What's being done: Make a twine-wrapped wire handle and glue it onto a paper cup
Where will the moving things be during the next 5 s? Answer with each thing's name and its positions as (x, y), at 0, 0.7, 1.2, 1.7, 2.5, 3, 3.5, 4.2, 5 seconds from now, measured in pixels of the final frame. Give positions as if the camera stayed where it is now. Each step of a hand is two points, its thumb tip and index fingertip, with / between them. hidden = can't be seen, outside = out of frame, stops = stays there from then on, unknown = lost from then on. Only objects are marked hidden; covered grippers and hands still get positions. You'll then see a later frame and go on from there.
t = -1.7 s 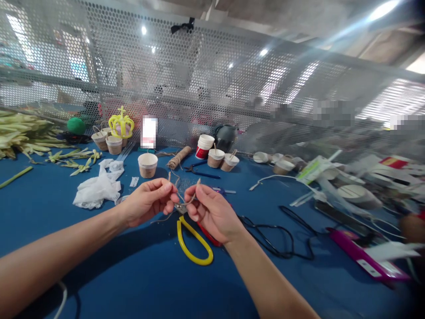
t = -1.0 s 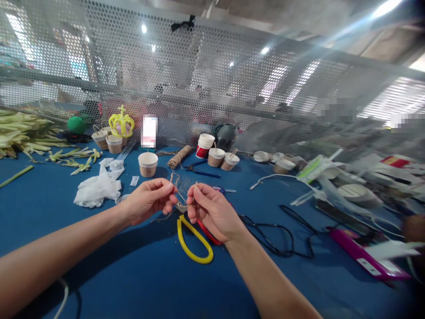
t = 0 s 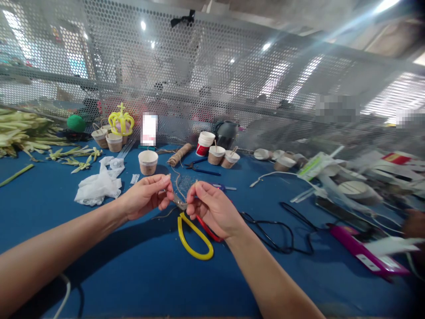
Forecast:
twine-wrapped wire handle: (181, 202) (181, 203) (179, 204) (180, 203) (184, 201) (180, 201) (163, 140) (151, 144) (153, 145)
left hand: (173, 178)/(170, 192) (171, 177)/(170, 185) (171, 176)/(169, 185) (172, 176)/(175, 184) (175, 185)/(176, 188) (168, 188)/(176, 186) (152, 150)/(154, 150) (146, 148)/(144, 151) (142, 151)/(145, 152)
right hand: (193, 184)/(192, 195) (194, 182)/(191, 189) (192, 184)/(193, 193) (193, 182)/(192, 188) (195, 182)/(194, 195) (192, 181)/(190, 190) (170, 149)/(170, 151) (156, 149)/(157, 152) (160, 153)/(160, 156)

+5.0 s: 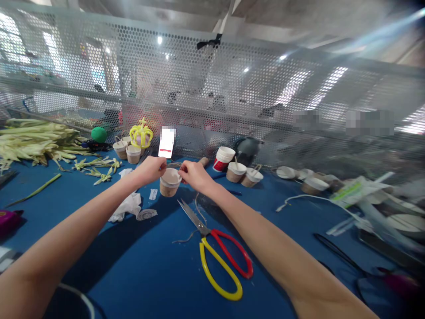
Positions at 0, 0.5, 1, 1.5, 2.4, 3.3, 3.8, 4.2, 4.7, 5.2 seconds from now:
twine-wrapped wire handle: (173, 163) (186, 205) (186, 207) (185, 208) (186, 208) (186, 207) (187, 208) (188, 209) (188, 210) (192, 203)
twine-wrapped paper cup: (170, 183) (183, 231) (182, 239) stops
left hand: (163, 169)/(165, 170) (172, 206)/(175, 209) (175, 208)/(176, 210) (174, 206)/(174, 210) (177, 208)/(177, 210) (174, 207)/(175, 211) (177, 207)/(178, 211) (178, 207)/(178, 212) (178, 205)/(178, 211) (185, 209)/(187, 201)
right hand: (180, 172)/(181, 175) (196, 219)/(197, 227) (191, 224)/(196, 232) (192, 227)/(197, 236) (188, 231)/(193, 236) (188, 230)/(192, 235) (187, 230)/(190, 236) (187, 231)/(191, 238) (187, 231)/(191, 238) (191, 220)/(192, 223)

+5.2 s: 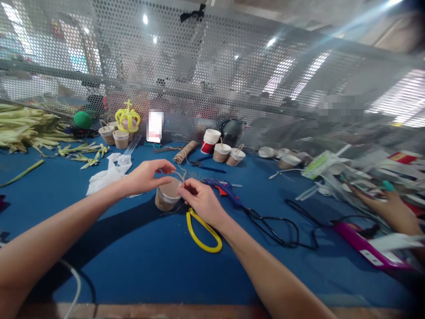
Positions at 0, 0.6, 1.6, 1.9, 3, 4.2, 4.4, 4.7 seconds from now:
twine-wrapped wire handle: (179, 175) (169, 160) (184, 183) (191, 194) (188, 185) (185, 181) stops
blue hot glue gun: (224, 188) (219, 185) (232, 168) (237, 175) (243, 186) (244, 190) (244, 190) (242, 193)
left hand: (173, 180)/(175, 173) (166, 158)/(166, 164) (171, 171)/(172, 167) (191, 195)/(195, 192) (195, 190)/(190, 192) (187, 184)/(185, 189) stops
right hand: (178, 189)/(180, 192) (224, 186)/(225, 187) (219, 175)/(214, 178) (222, 182)/(218, 181) (224, 191)/(223, 198) (226, 197)/(223, 202) (227, 196)/(221, 197) (228, 201)/(217, 199)

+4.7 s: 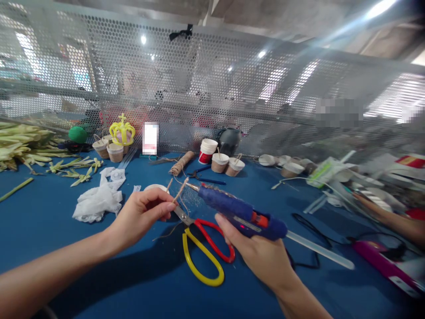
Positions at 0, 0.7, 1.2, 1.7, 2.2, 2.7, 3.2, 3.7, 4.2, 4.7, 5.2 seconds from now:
twine-wrapped wire handle: (174, 201) (174, 201) (174, 201) (174, 201) (174, 202) (173, 201) (173, 201) (173, 199) (166, 189) (168, 193) (168, 193)
blue hot glue gun: (238, 213) (236, 212) (237, 212) (239, 209) (242, 210) (241, 212) (237, 215) (239, 215) (249, 211) (240, 212) (239, 213)
left hand: (175, 204)/(174, 209) (175, 204)/(174, 210) (175, 205)/(174, 211) (175, 204)/(173, 211) (176, 205)/(174, 213) (176, 203)/(174, 211) (176, 204)/(174, 212) (176, 202)/(174, 208) (169, 189)/(169, 197) (171, 192)/(171, 200) (171, 194)/(171, 200)
right hand: (224, 223)/(212, 220) (216, 215)/(211, 215) (217, 215)/(212, 217) (222, 218)/(215, 217) (223, 218)/(220, 227) (220, 216)/(218, 221) (216, 215)/(214, 220) (218, 218)/(215, 220) (221, 215)/(219, 223) (220, 221)/(219, 231) (219, 220)/(213, 227)

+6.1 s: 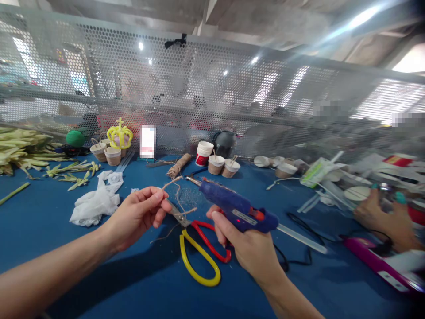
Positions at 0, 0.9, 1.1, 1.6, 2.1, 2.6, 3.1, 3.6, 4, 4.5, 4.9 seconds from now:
twine-wrapped wire handle: (163, 193) (169, 210) (177, 219) (174, 219) (166, 199) stops
blue hot glue gun: (236, 206) (228, 206) (231, 204) (232, 205) (234, 210) (230, 210) (228, 210) (227, 212) (231, 211) (231, 213) (228, 216)
left hand: (166, 193)/(165, 201) (175, 206)/(169, 197) (180, 214)/(178, 214) (179, 219)/(176, 228) (168, 196)/(163, 211) stops
right hand: (213, 209)/(210, 219) (206, 213)/(205, 217) (207, 211)/(208, 217) (209, 209)/(209, 217) (213, 217)/(209, 234) (211, 217)/(205, 230) (211, 218)/(205, 228) (209, 219)/(206, 230) (211, 217)/(207, 229) (211, 216)/(212, 235) (209, 221)/(204, 224)

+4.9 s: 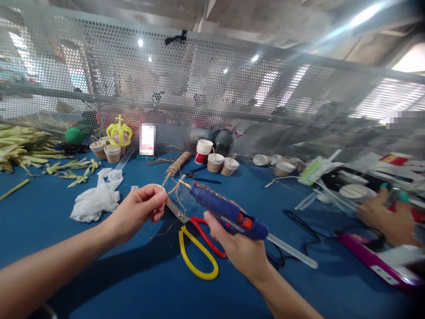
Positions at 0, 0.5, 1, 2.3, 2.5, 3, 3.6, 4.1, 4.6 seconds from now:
twine-wrapped wire handle: (165, 195) (166, 195) (166, 195) (155, 185) (152, 186) (141, 179) (141, 178) (142, 183) (143, 177)
blue hot glue gun: (226, 212) (229, 209) (228, 204) (237, 191) (228, 184) (214, 188) (209, 185) (208, 173) (215, 184)
left hand: (169, 191)/(163, 206) (168, 193)/(163, 206) (168, 192)/(162, 205) (160, 186)/(157, 194) (159, 189)/(159, 194) (150, 183)/(151, 178) (146, 180)/(147, 171) (148, 187)/(150, 176) (147, 179)/(151, 168)
right hand: (208, 217)/(203, 219) (209, 210)/(205, 218) (211, 213)/(204, 219) (218, 200)/(212, 205) (216, 191)/(214, 191) (206, 190)/(210, 200) (204, 191)/(210, 198) (204, 183)/(210, 184) (213, 186)/(220, 197)

